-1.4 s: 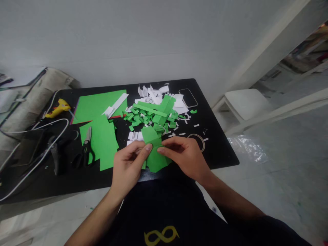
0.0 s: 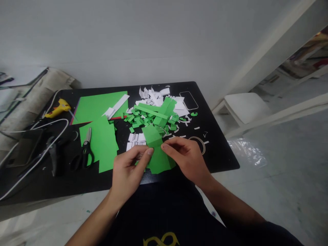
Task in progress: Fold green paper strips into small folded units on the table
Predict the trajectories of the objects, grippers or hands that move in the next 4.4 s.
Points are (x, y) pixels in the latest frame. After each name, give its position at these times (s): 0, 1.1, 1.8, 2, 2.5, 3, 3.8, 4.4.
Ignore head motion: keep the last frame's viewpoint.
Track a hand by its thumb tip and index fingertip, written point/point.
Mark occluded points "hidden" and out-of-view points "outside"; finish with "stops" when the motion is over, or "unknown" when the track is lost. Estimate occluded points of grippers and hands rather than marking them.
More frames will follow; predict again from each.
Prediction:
folded green paper strip: (157, 150) (158, 150) (158, 161) (157, 159) (157, 161) (156, 162) (160, 147) (158, 148)
left hand: (150, 151)/(151, 156) (156, 153)/(151, 160) (147, 152)/(155, 157) (141, 151)/(138, 140) (154, 153)/(153, 152) (155, 151)/(155, 148) (151, 152)/(152, 151) (151, 156)/(151, 149)
right hand: (158, 150)/(161, 149) (155, 155)/(161, 156) (159, 153)/(159, 146) (156, 155)/(162, 148) (155, 155)/(160, 152) (164, 147)/(159, 155) (158, 155)/(161, 155) (158, 158)/(168, 149)

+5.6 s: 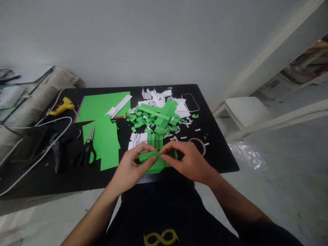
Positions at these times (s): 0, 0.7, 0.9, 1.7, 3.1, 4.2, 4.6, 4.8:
folded green paper strip: (156, 161) (157, 163) (157, 163) (159, 160) (160, 148) (156, 159) (159, 153) (158, 150)
left hand: (157, 154)/(157, 154) (149, 154)/(154, 157) (150, 157)/(155, 158) (154, 153)/(155, 155) (158, 154)/(155, 149) (153, 159)/(156, 159) (153, 152)/(154, 150) (153, 150)/(151, 149)
right hand: (161, 156)/(158, 156) (164, 155)/(159, 157) (160, 156)/(161, 155) (159, 158)/(159, 161) (158, 154)/(162, 149) (157, 153)/(160, 154) (164, 146)/(162, 145) (156, 160)/(159, 153)

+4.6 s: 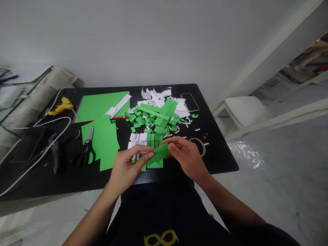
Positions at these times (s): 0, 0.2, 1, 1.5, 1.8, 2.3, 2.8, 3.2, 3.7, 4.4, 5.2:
folded green paper strip: (159, 153) (158, 150) (159, 160) (158, 158) (158, 154) (158, 155) (158, 158) (158, 158) (159, 154) (159, 154) (159, 156)
left hand: (152, 153)/(154, 150) (152, 150)/(151, 149) (151, 155)/(154, 156) (149, 155)/(153, 150) (156, 155)/(155, 152) (157, 158)/(156, 153) (154, 155)/(157, 154) (152, 154)/(157, 155) (157, 157)/(156, 151) (156, 157)/(155, 148) (156, 154)/(157, 154)
right hand: (164, 146)/(162, 145) (155, 160)/(159, 153) (164, 155)/(161, 156) (160, 157)/(161, 151) (160, 158)/(163, 150) (160, 156)/(160, 155) (160, 155)/(160, 155) (159, 155)/(160, 155) (159, 153)/(159, 151) (159, 156)/(160, 149) (161, 154)/(159, 156)

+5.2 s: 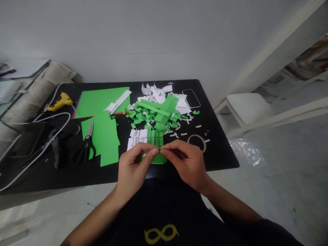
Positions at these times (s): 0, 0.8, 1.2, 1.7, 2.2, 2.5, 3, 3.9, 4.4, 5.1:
folded green paper strip: (159, 152) (160, 153) (159, 153) (159, 153) (164, 152) (163, 154) (154, 145) (156, 138) (159, 141) (160, 145)
left hand: (156, 150)/(157, 150) (155, 150)/(157, 148) (155, 148)/(157, 149) (153, 143)/(157, 148) (157, 152)/(156, 141) (156, 151)/(159, 145) (149, 141)/(147, 144) (153, 151)/(148, 144) (152, 150)/(152, 146) (152, 148)/(150, 144)
right hand: (161, 150)/(159, 152) (161, 148)/(161, 148) (161, 149)/(159, 149) (159, 147)/(160, 146) (164, 142)/(163, 140) (162, 142)/(159, 144) (157, 158)/(159, 137) (156, 155)/(160, 141) (165, 147)/(159, 141) (164, 148)/(162, 149)

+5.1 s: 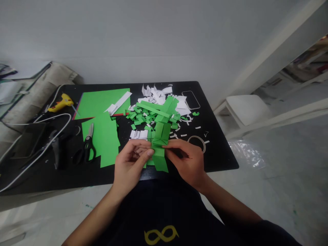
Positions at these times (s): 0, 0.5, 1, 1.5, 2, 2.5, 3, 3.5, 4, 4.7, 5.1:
folded green paper strip: (160, 146) (159, 146) (160, 154) (163, 153) (159, 148) (157, 144) (160, 140) (160, 150) (157, 160) (157, 148) (159, 148)
left hand: (153, 149)/(150, 145) (154, 151)/(149, 144) (157, 149)/(154, 153) (158, 152)/(158, 147) (150, 146)/(151, 146) (145, 145)/(145, 137) (153, 149)/(150, 146) (155, 151)/(155, 149) (149, 154)/(157, 155) (154, 150)/(156, 149) (155, 148)/(158, 145)
right hand: (164, 149)/(162, 150) (165, 150)/(163, 141) (164, 151)/(164, 149) (164, 148)/(161, 141) (163, 152)/(162, 138) (156, 158)/(159, 148) (161, 152)/(162, 145) (159, 154)/(165, 141) (159, 153)/(159, 150) (159, 154)/(159, 151) (156, 156)/(160, 146)

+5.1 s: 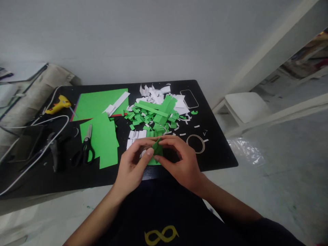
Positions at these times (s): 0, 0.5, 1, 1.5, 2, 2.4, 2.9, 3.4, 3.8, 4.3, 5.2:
folded green paper strip: (157, 148) (157, 147) (150, 148) (151, 150) (155, 146) (156, 148) (156, 156) (154, 165) (156, 167) (156, 166) (162, 167)
left hand: (153, 148)/(156, 145) (158, 154)/(154, 147) (153, 150)/(149, 143) (156, 151)/(154, 143) (151, 151)/(155, 145) (153, 148)/(156, 145) (153, 146)/(154, 149) (154, 154)/(153, 157) (157, 153)/(155, 160) (156, 153)/(154, 160) (153, 147)/(153, 153)
right hand: (155, 156)/(158, 146) (160, 153)/(157, 143) (160, 152)/(159, 143) (161, 146)/(160, 143) (162, 146)/(160, 137) (161, 146)/(157, 139) (158, 147)/(154, 143) (156, 152)/(153, 151) (159, 156)/(154, 149) (157, 156)/(153, 151) (159, 155)/(158, 147)

